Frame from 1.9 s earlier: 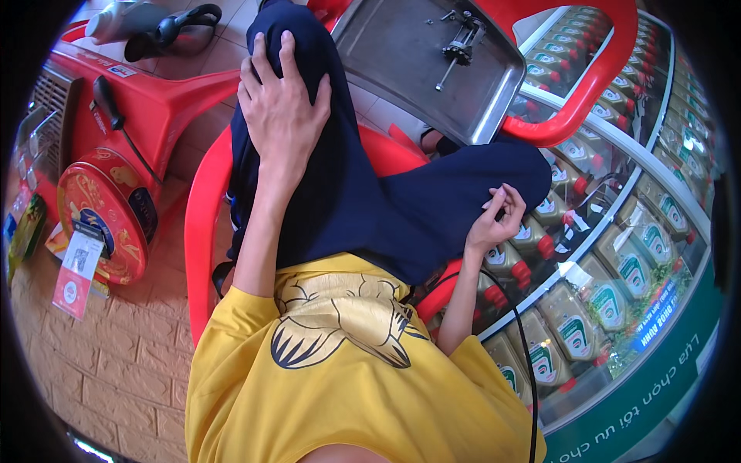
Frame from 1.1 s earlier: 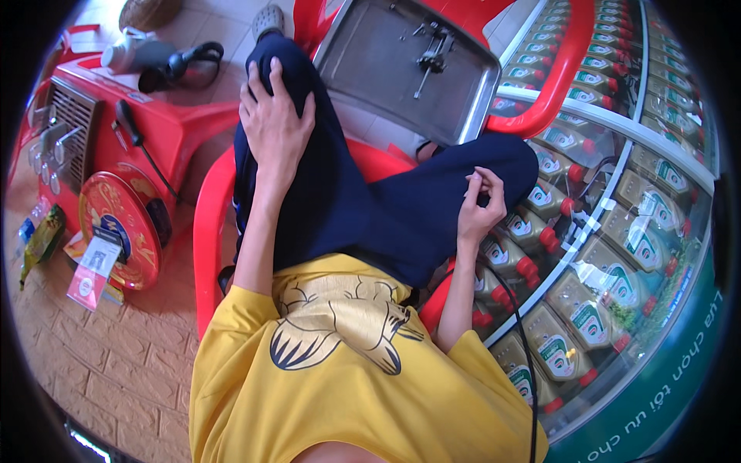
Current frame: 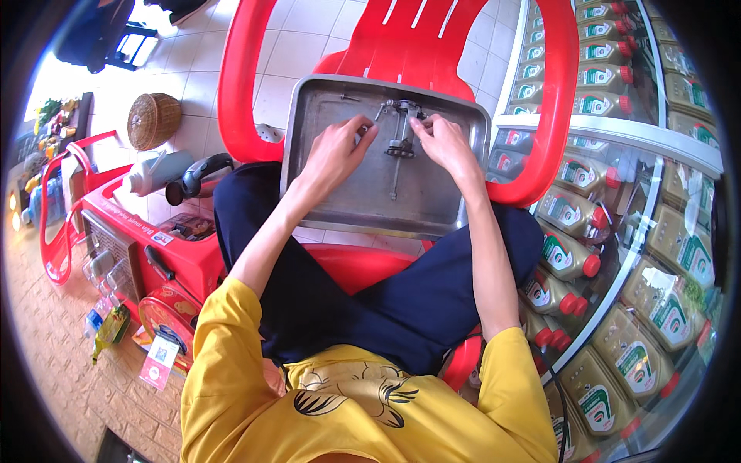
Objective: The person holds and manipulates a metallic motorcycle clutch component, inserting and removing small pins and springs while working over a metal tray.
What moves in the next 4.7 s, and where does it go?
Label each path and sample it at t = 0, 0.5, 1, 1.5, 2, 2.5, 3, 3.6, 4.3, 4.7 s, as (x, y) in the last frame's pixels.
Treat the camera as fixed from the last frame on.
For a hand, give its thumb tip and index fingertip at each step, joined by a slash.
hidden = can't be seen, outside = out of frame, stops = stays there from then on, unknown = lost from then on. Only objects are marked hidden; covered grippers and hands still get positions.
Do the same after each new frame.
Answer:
metal cylindrical clutch tool with ring collar: (402, 130) (385, 121) (383, 109) (382, 123) (384, 116) (374, 110) (371, 104) (378, 113) (381, 124) (379, 121)
steel hex bolt: hidden (414, 102) (412, 96) (410, 111) (407, 107) (395, 101) (402, 93) (405, 96) (410, 108) (410, 105)
steel hex bolt with nut: hidden hidden (349, 106) (345, 129) (348, 120) (338, 106) (335, 107) (343, 122) (348, 130) (346, 128)
left hand: (375, 132)/(368, 129) (391, 108)/(376, 120) (398, 133)/(386, 98) (398, 149)/(385, 95) (401, 144)/(383, 91) (392, 139)/(379, 100) (392, 131)/(372, 88) (399, 138)/(376, 88) (397, 148)/(383, 98) (396, 144)/(381, 95)
right hand: (413, 121)/(427, 132) (387, 133)/(397, 132) (419, 88)/(416, 89) (398, 109)/(410, 112) (416, 85)/(415, 110) (399, 90)/(405, 104) (394, 95)/(399, 96) (401, 92)/(406, 88) (406, 109)/(419, 101) (413, 87)/(419, 91)

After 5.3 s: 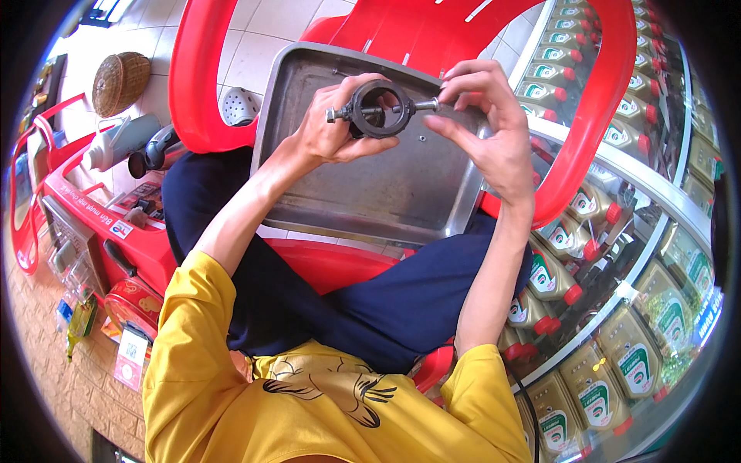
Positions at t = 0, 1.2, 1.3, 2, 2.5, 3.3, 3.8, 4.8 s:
steel hex bolt: (426, 105) (422, 110) (434, 105) (442, 116) (439, 99) (427, 99) stops
right hand: (447, 91)/(441, 97) (422, 112)/(429, 100) (422, 112)/(429, 101) (410, 108)/(426, 116) (427, 77)/(425, 94) (434, 83)/(429, 94) (414, 90)/(421, 100) (417, 77)/(422, 97)

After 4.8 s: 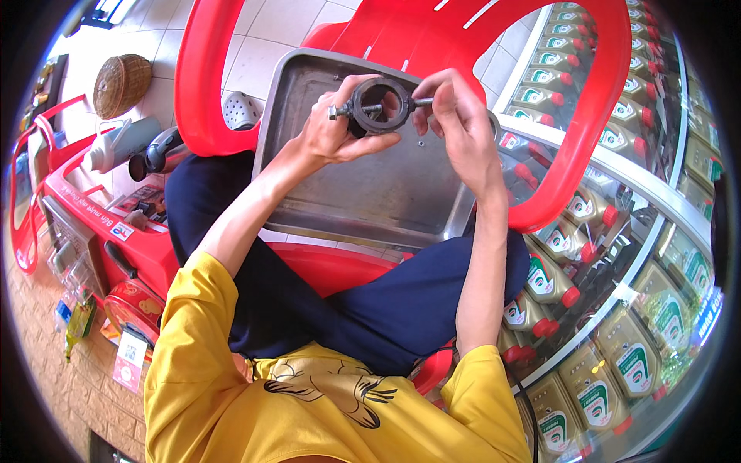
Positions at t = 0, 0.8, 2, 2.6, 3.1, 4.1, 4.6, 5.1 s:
metal cylindrical clutch tool with ring collar: (379, 106) (381, 112) (383, 113) (382, 109) (363, 91) (357, 109) (351, 91) (390, 96)
steel hex bolt: (425, 102) (425, 105) (434, 108) (415, 132) (396, 139) hidden hidden hidden
steel hex bolt with nut: (338, 111) (341, 119) (343, 117) (343, 113) (328, 66) (330, 68) (322, 68) (398, 67)
left hand: (396, 140)/(382, 79) (399, 143)/(385, 82) (400, 143)/(387, 82) (398, 141)/(386, 85) (390, 84)/(384, 76) (388, 80)/(375, 95) (386, 70)/(379, 80) (386, 74)/(387, 74)
right hand: (417, 84)/(421, 103) (410, 102)/(421, 89) (414, 105)/(420, 100) (415, 96)/(410, 106) (414, 134)/(402, 120) (395, 137)/(389, 125) (370, 106)/(384, 103) (413, 98)/(420, 104)

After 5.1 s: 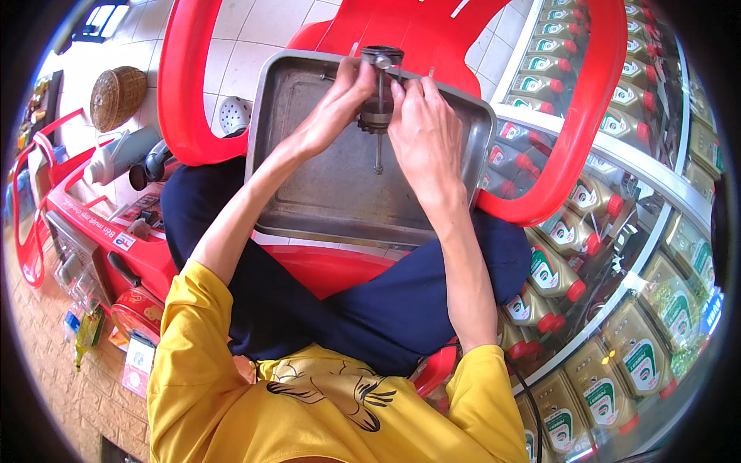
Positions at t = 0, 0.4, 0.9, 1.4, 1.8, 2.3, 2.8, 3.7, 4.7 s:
metal cylindrical clutch tool with ring collar: (377, 93) (390, 88) (382, 82) (385, 84) (357, 61) (333, 53) (341, 58) (369, 80) (378, 89)
steel hex bolt with nut: (383, 63) (429, 79) (429, 81) (420, 81) (402, 39) (357, 2) (365, 14) (414, 72) (419, 86)
left hand: (370, 70)/(374, 70) (396, 123)/(397, 73) (391, 120)/(382, 65) (387, 118)/(377, 70) (375, 88)/(367, 54) (346, 60)/(350, 46) (361, 84)/(359, 47) (380, 130)/(376, 67) (387, 128)/(378, 77)
right hand: (401, 93)/(409, 99) (413, 99)/(414, 92) (424, 69)/(415, 77) (430, 66)/(416, 94) (414, 68)/(408, 90) (357, 119)/(358, 116) (363, 118)/(372, 101) (395, 107)/(402, 88) (413, 75)/(421, 72)

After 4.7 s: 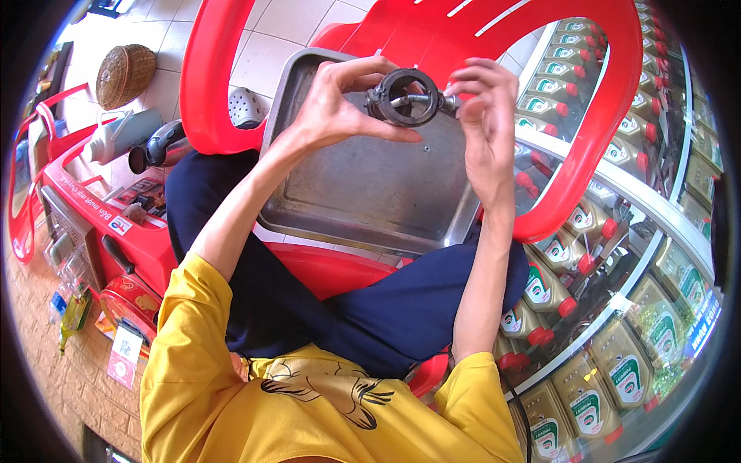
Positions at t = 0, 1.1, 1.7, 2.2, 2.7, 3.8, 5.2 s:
metal cylindrical clutch tool with ring collar: (405, 98) (405, 99) (406, 98) (402, 93) (406, 99) (403, 102) (387, 91)
right hand: (447, 92)/(451, 89) (435, 107)/(450, 96) (452, 96)/(455, 93) (447, 96)/(462, 92) (453, 97)/(458, 94) (446, 106)/(456, 108) (475, 88)/(454, 120)

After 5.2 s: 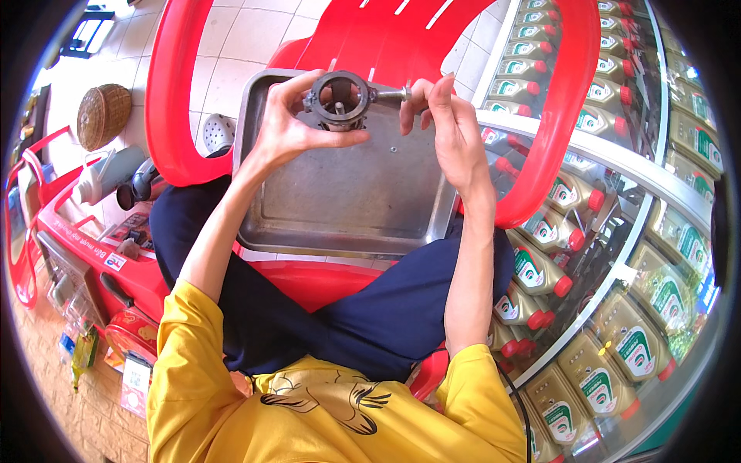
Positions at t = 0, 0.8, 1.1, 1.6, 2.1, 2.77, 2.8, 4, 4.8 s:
metal cylindrical clutch tool with ring collar: (339, 101) (350, 108) (353, 109) (355, 107) (361, 108) stops
steel hex bolt with nut: (394, 94) (399, 104) (408, 104) (406, 101) (403, 100) (414, 98) stops
right hand: (416, 83)/(406, 118) (397, 95)/(395, 111) (406, 79)/(407, 94) (394, 89)/(398, 101) (404, 80)/(400, 105) (400, 81)/(415, 65) (401, 79)/(417, 64) (396, 83)/(401, 92) (401, 89)/(406, 91)

